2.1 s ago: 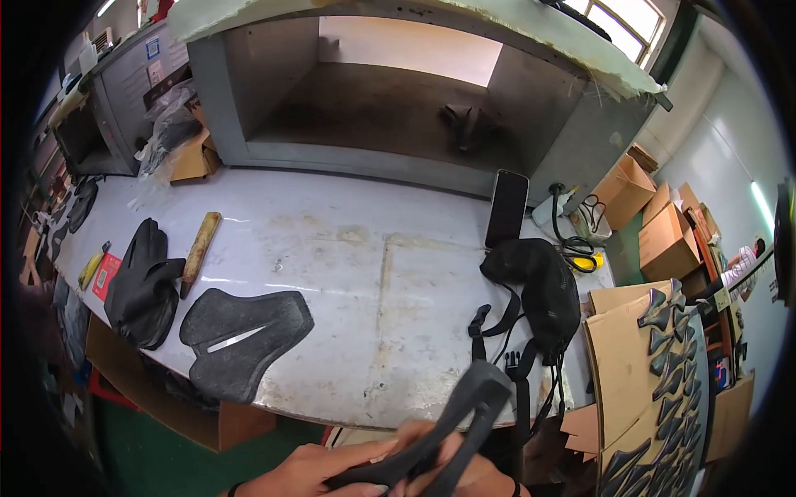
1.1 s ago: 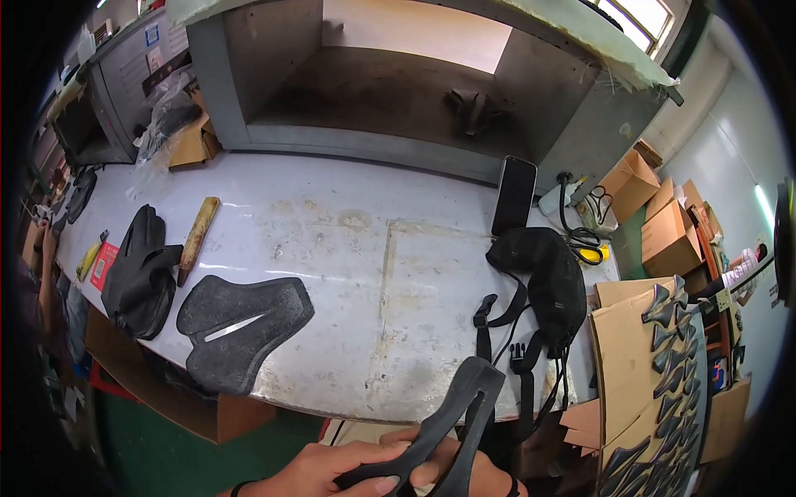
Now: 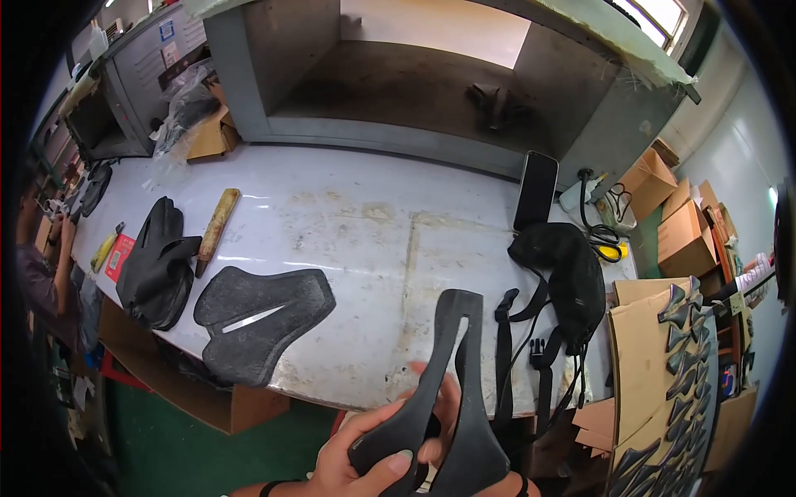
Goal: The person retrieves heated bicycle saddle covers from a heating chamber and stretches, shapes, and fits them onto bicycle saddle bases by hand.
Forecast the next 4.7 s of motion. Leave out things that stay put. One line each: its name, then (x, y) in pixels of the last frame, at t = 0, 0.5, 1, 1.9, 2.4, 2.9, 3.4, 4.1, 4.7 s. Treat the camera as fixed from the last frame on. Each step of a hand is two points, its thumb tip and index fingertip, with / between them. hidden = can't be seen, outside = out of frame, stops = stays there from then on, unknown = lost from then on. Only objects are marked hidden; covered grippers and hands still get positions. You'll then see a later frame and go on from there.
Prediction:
black bicycle saddle with cover: (442, 413) (399, 367) (384, 361) (361, 345) (411, 391) (314, 386) (341, 401) (344, 405) (400, 423)
left hand: (405, 453)/(392, 403) (377, 409)/(354, 359) (373, 430)/(327, 377) (363, 405)/(317, 353) (381, 461)/(357, 388) (344, 414)/(332, 355) (388, 454)/(390, 391) (407, 447)/(414, 414) (388, 433)/(402, 413)
right hand: (400, 456)/(409, 384) (421, 446)/(426, 484) (415, 462)/(418, 496) (393, 492)/(400, 432) (481, 496)/(472, 472) outside (395, 421)/(411, 417) (421, 417)/(425, 424) (417, 421)/(436, 429)

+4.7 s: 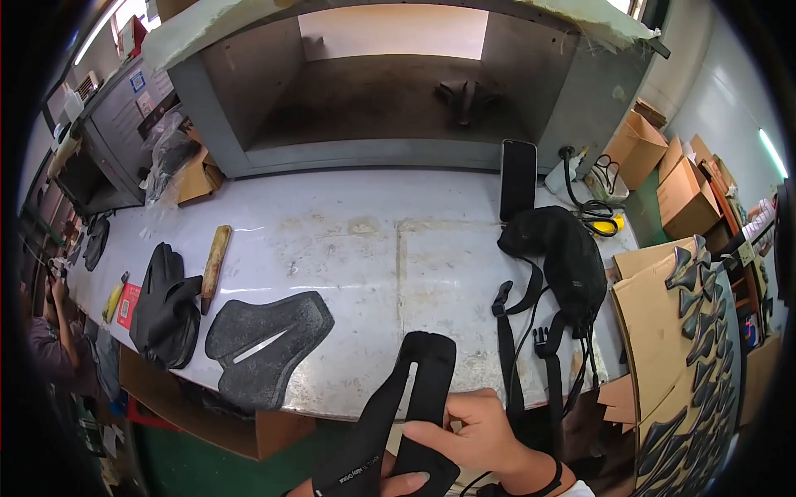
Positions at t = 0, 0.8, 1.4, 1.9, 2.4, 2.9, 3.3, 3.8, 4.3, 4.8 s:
black bicycle saddle with cover: (398, 429) (311, 427) (320, 452) (361, 459) (365, 458) (377, 465) (355, 450) (355, 431) (297, 380) (296, 397)
left hand: (386, 440)/(400, 419) (366, 470)/(377, 460) (345, 409)/(385, 406) (325, 418)/(364, 396) (418, 451)/(406, 426) (405, 447)/(391, 416) (402, 427)/(397, 408) (363, 426)/(388, 415) (362, 425)/(361, 404) (354, 442)/(363, 423)
right hand: (414, 426)/(436, 431) (447, 424)/(398, 431) (392, 432)/(403, 437) (388, 435)/(412, 434) (420, 415)/(418, 428) (410, 419)/(411, 432) (416, 438)/(409, 453) (413, 472)/(411, 482) (425, 445)/(427, 411) (415, 451)/(424, 426)

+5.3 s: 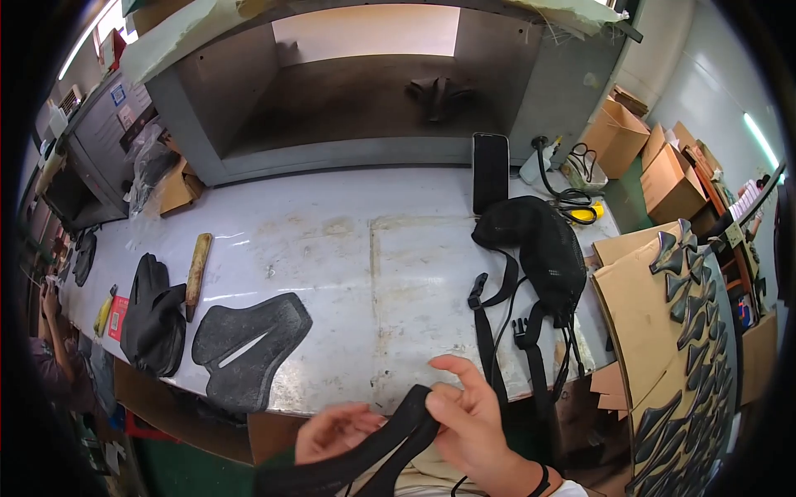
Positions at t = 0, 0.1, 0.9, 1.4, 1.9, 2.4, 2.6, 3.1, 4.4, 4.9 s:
black bicycle saddle with cover: (367, 462) (383, 465) (377, 455) (378, 460) (315, 294) (342, 105) stops
black bicycle saddle with cover: (437, 97) (437, 97) (437, 97) (437, 97) (437, 97) (437, 97) (426, 111) (340, 331) (358, 457) (348, 453)
left hand: (342, 429)/(366, 414) (346, 427)/(361, 422) (371, 426)/(365, 412) (358, 413)/(372, 419) (172, 416)/(176, 403) (332, 384)/(332, 384) (329, 385)/(327, 383) (224, 416)/(211, 401) (345, 461)/(342, 450) (325, 439)/(328, 425)
right hand: (425, 404)/(433, 362) (400, 413)/(408, 374) (385, 411)/(392, 388) (379, 418)/(383, 423) (317, 299)/(317, 271) (408, 133)/(424, 111) (410, 149)/(412, 132) (310, 306)/(324, 285) (353, 431)/(368, 439) (340, 427)/(356, 439)

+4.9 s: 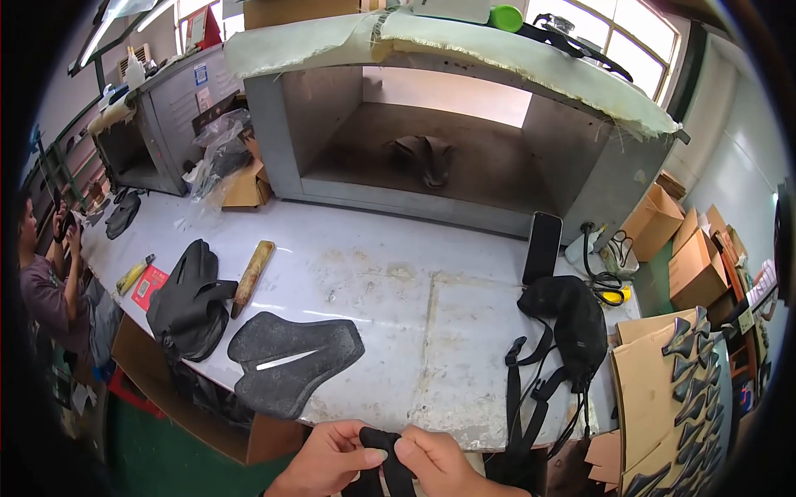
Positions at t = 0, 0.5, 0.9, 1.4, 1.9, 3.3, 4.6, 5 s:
black bicycle saddle with cover: (381, 470) (384, 464) (373, 472) (361, 468) (390, 474) (398, 470) (384, 429) (354, 455)
left hand: (383, 452)/(386, 440) (380, 438)/(379, 424) (365, 430)/(363, 418) (341, 415)/(344, 407) (396, 453)/(398, 435) (413, 468)/(406, 468) (425, 472)/(425, 486) (407, 459)/(403, 453)
right hand: (403, 442)/(407, 456) (396, 450)/(388, 459) (385, 484)/(385, 489) outside (392, 465)/(392, 449) (416, 441)/(417, 422) (408, 451)/(397, 423) (423, 443)/(445, 394)

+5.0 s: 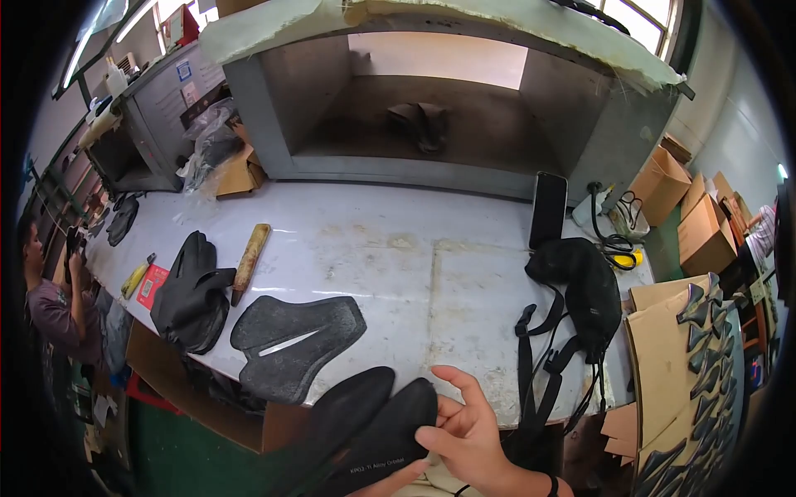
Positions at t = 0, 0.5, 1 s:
black bicycle saddle with cover: (354, 441) (357, 460) (359, 467)
right hand: (424, 428)/(447, 372) (417, 447)/(425, 444) (423, 433)/(418, 458)

